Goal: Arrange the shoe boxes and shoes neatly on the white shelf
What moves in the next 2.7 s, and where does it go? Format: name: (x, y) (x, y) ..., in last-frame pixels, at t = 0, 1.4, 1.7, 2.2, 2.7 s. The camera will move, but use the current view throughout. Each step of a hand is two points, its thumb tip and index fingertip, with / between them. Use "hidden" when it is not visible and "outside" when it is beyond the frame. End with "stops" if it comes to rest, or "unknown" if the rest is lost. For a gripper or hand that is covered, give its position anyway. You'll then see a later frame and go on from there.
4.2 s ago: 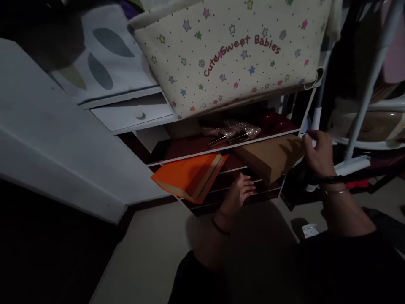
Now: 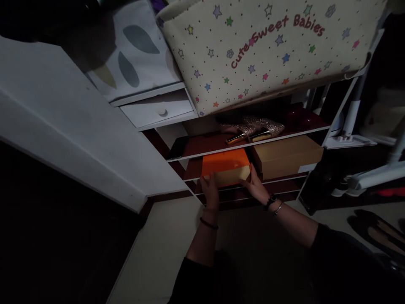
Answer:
glittery high-heeled shoe: (237, 131) (237, 131) (237, 131) (237, 131) (246, 128)
left hand: (211, 172)/(209, 173) (209, 174)/(204, 173) (211, 175)/(200, 173) (224, 172)/(207, 162) (246, 140)/(244, 121)
right hand: (238, 179)/(251, 161) (247, 197)/(252, 171) (250, 202)/(250, 177) (267, 180)/(268, 163) (284, 139)/(284, 128)

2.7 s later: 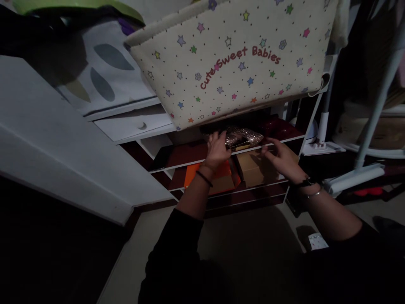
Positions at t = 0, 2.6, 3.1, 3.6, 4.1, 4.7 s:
glittery high-heeled shoe: (229, 139) (199, 140) stops
glittery high-heeled shoe: (249, 137) (220, 137) stops
dark red shoe: (272, 127) (272, 127) (272, 127) (270, 124) (252, 128) (244, 131)
dark red shoe: (287, 130) (287, 130) (287, 130) (286, 126) (274, 122) (263, 126)
left hand: (228, 151)/(226, 132) (209, 149)/(196, 136) (247, 145)/(241, 131) (274, 134)/(268, 119) (256, 136)/(243, 123) (251, 141)/(235, 123)
right hand: (262, 151)/(263, 139) (217, 150)/(225, 129) (283, 134)/(295, 119) (280, 133)/(285, 129) (267, 127)/(273, 116) (256, 138)/(262, 117)

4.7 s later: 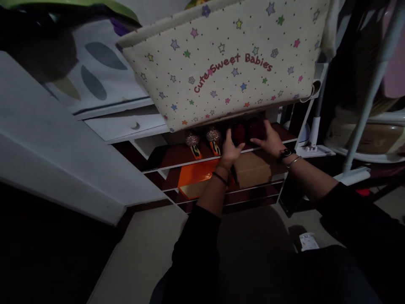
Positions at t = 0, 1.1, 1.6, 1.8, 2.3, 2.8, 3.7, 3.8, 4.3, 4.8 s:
left hand: (245, 144)/(230, 125) (243, 147)/(229, 129) (251, 209)/(248, 196) (252, 210)/(246, 198) (235, 274)/(208, 175) (230, 296)/(191, 188) (259, 254)/(255, 256) (259, 256)/(259, 253) (261, 247)/(265, 242) (260, 245)/(264, 238)
right hand: (250, 141)/(257, 120) (250, 145)/(261, 123) (248, 197)/(249, 190) (247, 200)/(249, 195) (262, 230)/(271, 153) (277, 255)/(286, 169) (237, 235)/(252, 240) (238, 237)/(252, 245) (241, 229)/(251, 241) (239, 227)/(247, 240)

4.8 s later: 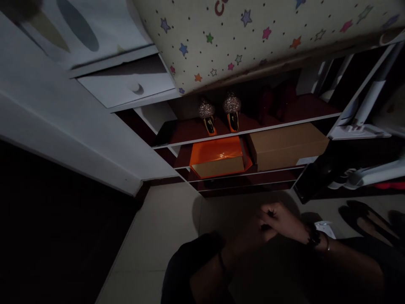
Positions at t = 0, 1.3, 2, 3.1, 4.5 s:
brown cardboard shoe box: (287, 147) (287, 147) (298, 147) (386, 216) (298, 166)
left hand: (278, 231)/(283, 224) (255, 171)/(253, 166) (255, 173)/(264, 170) (254, 186)/(264, 182) (202, 184)/(206, 177)
right hand: (256, 211)/(264, 225) (281, 163)/(282, 143) (278, 178)/(275, 159) (375, 279)/outside (238, 194)/(233, 171)

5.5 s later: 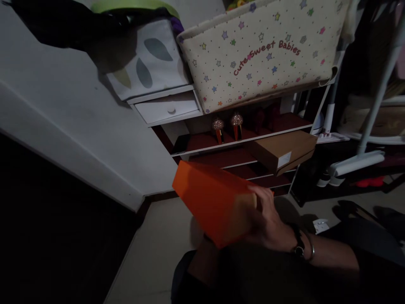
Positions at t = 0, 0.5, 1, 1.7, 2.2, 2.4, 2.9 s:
orange shoe box: (215, 203) (227, 177) (218, 165) stops
glittery high-heeled shoe: (218, 127) (218, 127) (218, 127) (218, 127) (218, 127) (218, 127) (205, 134)
glittery high-heeled shoe: (237, 123) (237, 123) (237, 123) (237, 123) (248, 121) (260, 119) (256, 122)
dark red shoe: (260, 119) (260, 119) (260, 119) (273, 117) (282, 118) stops
dark red shoe: (274, 116) (274, 116) (274, 116) (286, 115) (296, 119) stops
right hand: (243, 227)/(242, 200) (252, 181)/(259, 169) (245, 156)/(243, 141) (275, 124)/(283, 108) (251, 132)/(243, 118) (243, 134)/(239, 117) (212, 135)/(202, 127)

